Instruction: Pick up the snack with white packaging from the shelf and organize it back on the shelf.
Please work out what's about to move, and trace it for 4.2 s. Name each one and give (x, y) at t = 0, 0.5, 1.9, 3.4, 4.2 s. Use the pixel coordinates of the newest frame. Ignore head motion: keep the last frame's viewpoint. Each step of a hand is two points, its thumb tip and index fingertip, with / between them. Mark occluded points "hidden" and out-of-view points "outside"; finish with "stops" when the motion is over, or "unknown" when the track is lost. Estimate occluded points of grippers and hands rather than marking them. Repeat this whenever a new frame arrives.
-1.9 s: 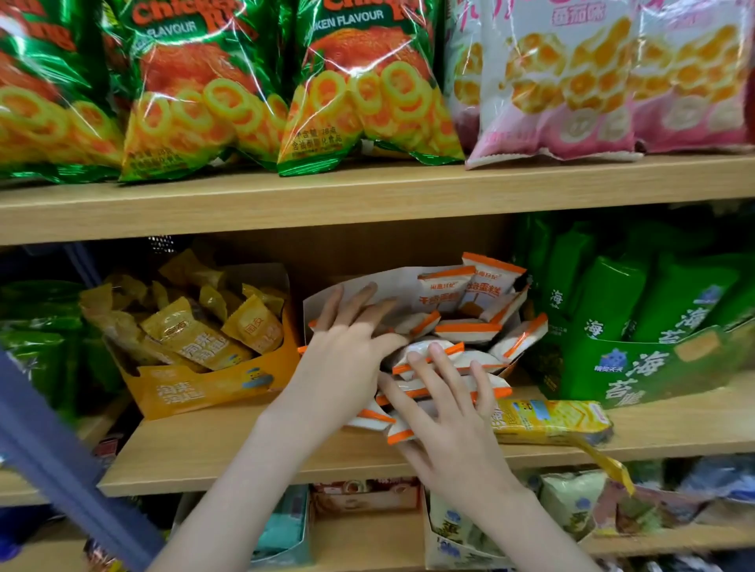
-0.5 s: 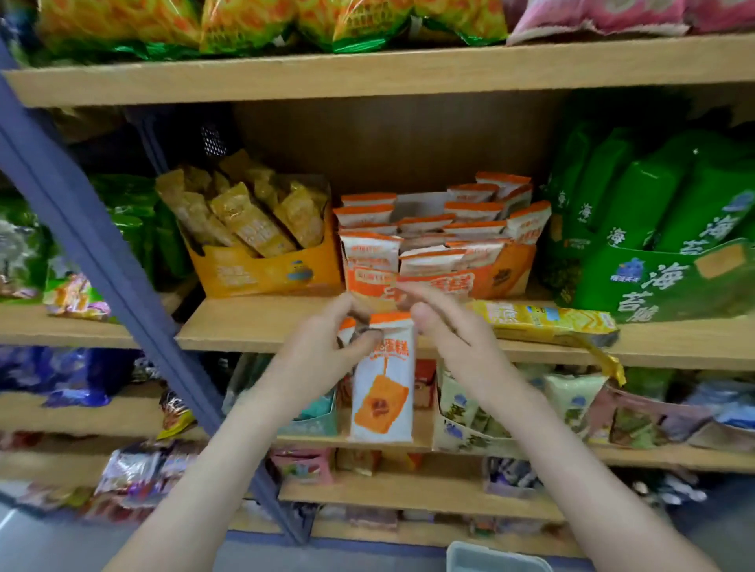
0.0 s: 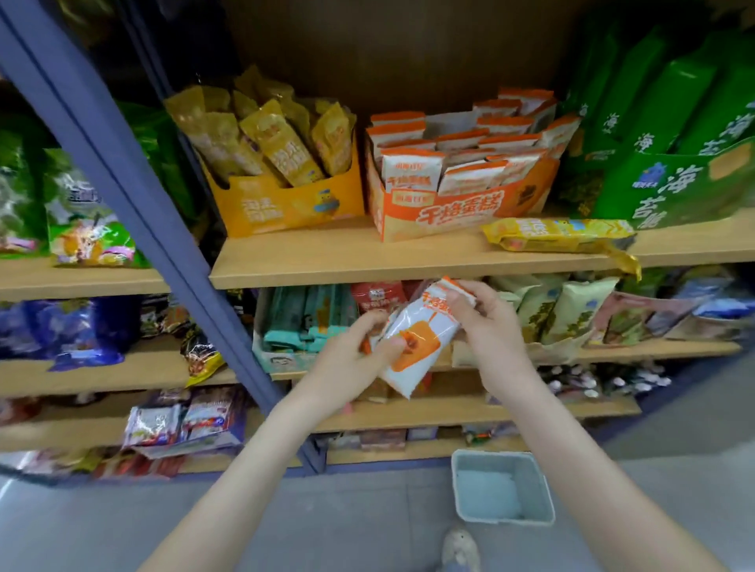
white and orange cake packet: (421, 335) (491, 305) (698, 236) stops
white and orange cake packet: hidden hidden hidden (522, 145) (450, 394)
left hand: (401, 333)/(401, 324) (513, 285)/(517, 269) (578, 208)/(576, 183) (469, 193)/(465, 130) (462, 402)/(446, 383)
right hand: (448, 291)/(440, 286) (516, 326)/(498, 256) (641, 250)/(655, 191) (569, 128)/(547, 120) (464, 350)/(464, 358)

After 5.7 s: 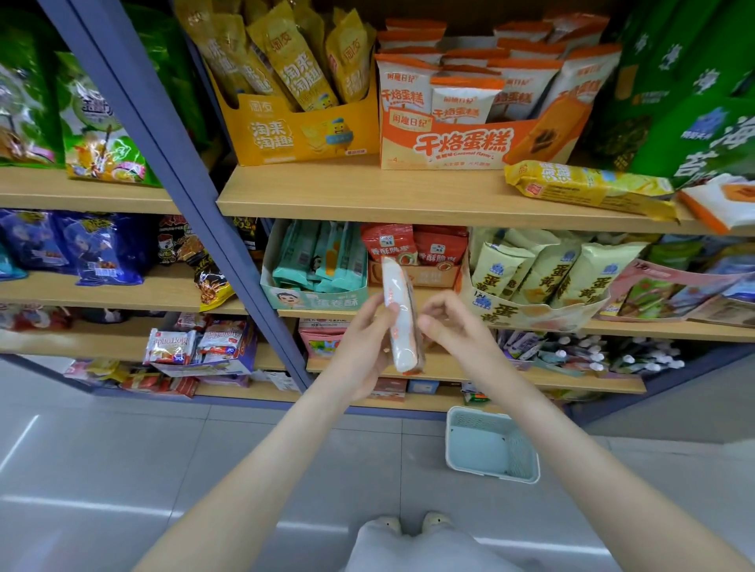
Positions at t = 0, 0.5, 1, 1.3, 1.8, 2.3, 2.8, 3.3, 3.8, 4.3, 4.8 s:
white and orange cake packet: (401, 315) (415, 332) (430, 310) (430, 277) (586, 89) (523, 88) hidden hidden hidden hidden hidden
white and orange cake packet: hidden hidden hidden hidden hidden hidden hidden hidden outside (440, 186) (414, 357)
left hand: (397, 305)/(402, 290) (407, 321)/(420, 299) (424, 349)/(405, 299) (405, 299)/(406, 272) (476, 135)/(485, 96) (472, 110)/(469, 91) (479, 56)/(469, 64) (504, 49)/(500, 56) outside (432, 103)/(443, 117) (435, 327)/(426, 315)
right hand: (412, 321)/(414, 316) (426, 332)/(420, 287) (423, 318)/(422, 287) (435, 289)/(450, 248) (595, 103)/(625, 58) (538, 99)/(542, 65) (499, 144)/(512, 90) (504, 145)/(509, 97) (503, 143)/(510, 93) (505, 137)/(507, 93) (441, 306)/(438, 321)

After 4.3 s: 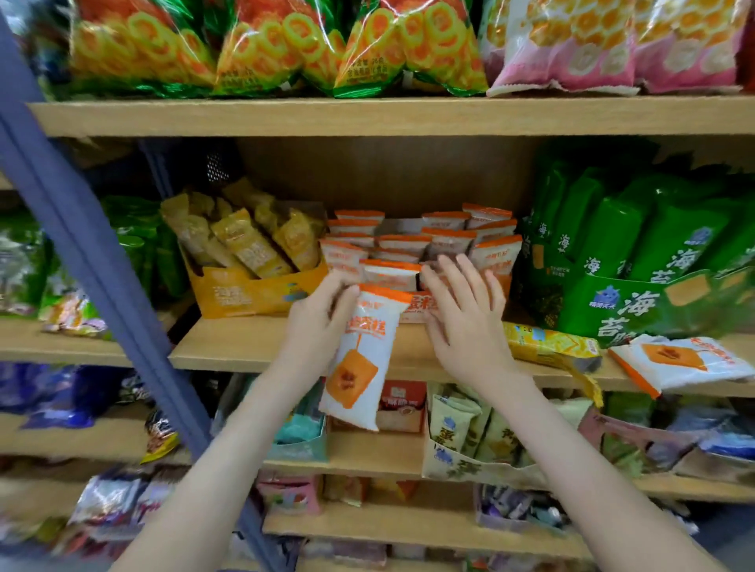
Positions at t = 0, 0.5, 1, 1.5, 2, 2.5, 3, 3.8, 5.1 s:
white and orange cake packet: (363, 356) (339, 550) outside (346, 540) (350, 558) outside (359, 565) (496, 244) hidden
left hand: (356, 285)/(363, 298) (364, 509)/(356, 493) outside (372, 524)/(331, 526) (364, 547)/(368, 537) outside/(384, 549) (342, 571)/(358, 507) (415, 275)/(406, 251) (434, 227)/(439, 215)
right hand: (429, 307)/(428, 271) (374, 481)/(367, 502) (409, 541)/(401, 560) outside outside outside/(389, 510) (365, 560)/(359, 511) (493, 251)/(508, 223) (435, 297)/(438, 257)

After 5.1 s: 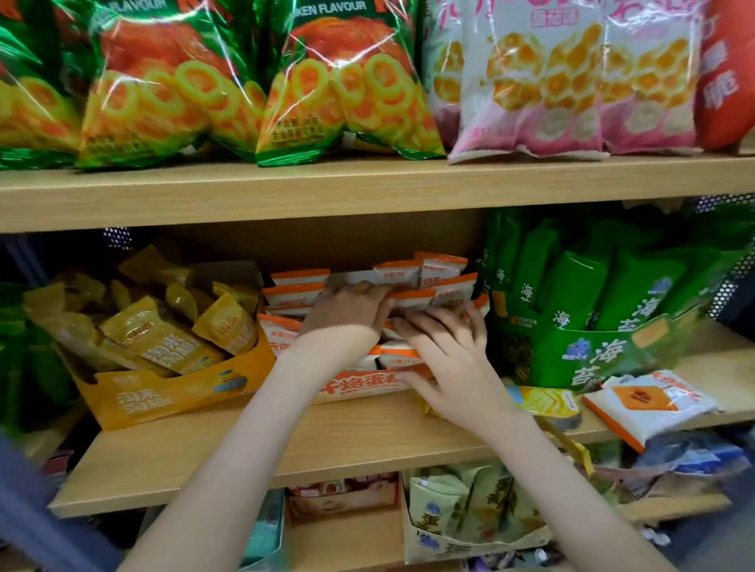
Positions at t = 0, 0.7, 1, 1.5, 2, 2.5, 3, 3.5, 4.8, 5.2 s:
white and orange cake packet: hidden (377, 285) (343, 283) (316, 514) outside outside outside (378, 566) (313, 453) (313, 453)
left hand: (391, 290)/(393, 271) (332, 284)/(345, 270) (251, 278)/(264, 256) (279, 445)/(292, 449) outside outside outside outside/(304, 566) (340, 377)/(332, 365) (400, 349)/(378, 313)
right hand: (401, 367)/(399, 322) (412, 361)/(401, 327) (411, 357)/(402, 322) (373, 450)/(358, 398) outside outside outside outside/(388, 555) (393, 372)/(392, 319) (430, 364)/(419, 336)

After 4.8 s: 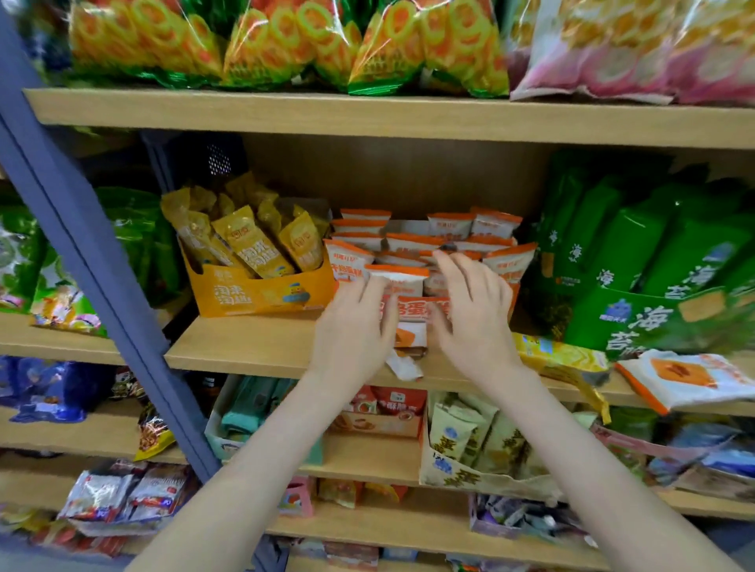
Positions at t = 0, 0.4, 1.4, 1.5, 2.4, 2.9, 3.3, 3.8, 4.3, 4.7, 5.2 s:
white and orange cake packet: hidden hidden hidden hidden (419, 328) (408, 518) outside (347, 571) outside outside (340, 542)
left hand: (389, 293)/(384, 285) (444, 282)/(429, 254) (434, 336)/(427, 292) (435, 332)/(426, 290) (433, 336)/(401, 292) (400, 539)/(397, 458) outside/(340, 538) (326, 544)/(360, 528) (270, 537)/(326, 523) (322, 571)/(335, 510) (332, 526)/(328, 423)
right hand: (435, 301)/(441, 253) (470, 306)/(463, 277) (465, 290)/(458, 268) (466, 276)/(459, 259) (443, 328)/(443, 298) (425, 483)/(419, 504) outside outside outside outside/(344, 489) (366, 513)/(335, 481)

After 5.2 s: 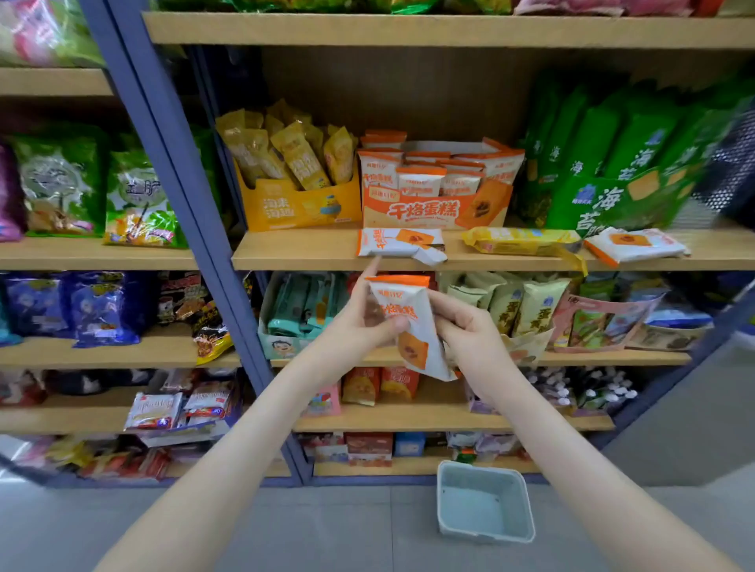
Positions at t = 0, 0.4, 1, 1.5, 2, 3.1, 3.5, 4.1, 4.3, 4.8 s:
white and orange cake packet: (413, 326) (490, 179) (534, 119) (505, 133) (494, 151) (477, 163) (469, 160) (473, 145) (472, 147) (473, 158)
left hand: (410, 311)/(395, 260) (463, 183)/(467, 155) (459, 159)/(441, 145) (455, 198)/(443, 186) (455, 201)/(443, 185) (455, 197)/(438, 189) (454, 185)/(436, 181) (456, 187)/(428, 179) (458, 166)/(422, 167) (458, 173)/(446, 169)
right hand: (426, 312)/(408, 286) (475, 196)/(487, 136) (541, 125)/(566, 101) (515, 138)/(531, 116) (500, 163)/(510, 137) (496, 173)/(473, 155) (489, 171)/(460, 155) (501, 140)/(477, 122) (498, 143)/(476, 126) (482, 166)/(473, 153)

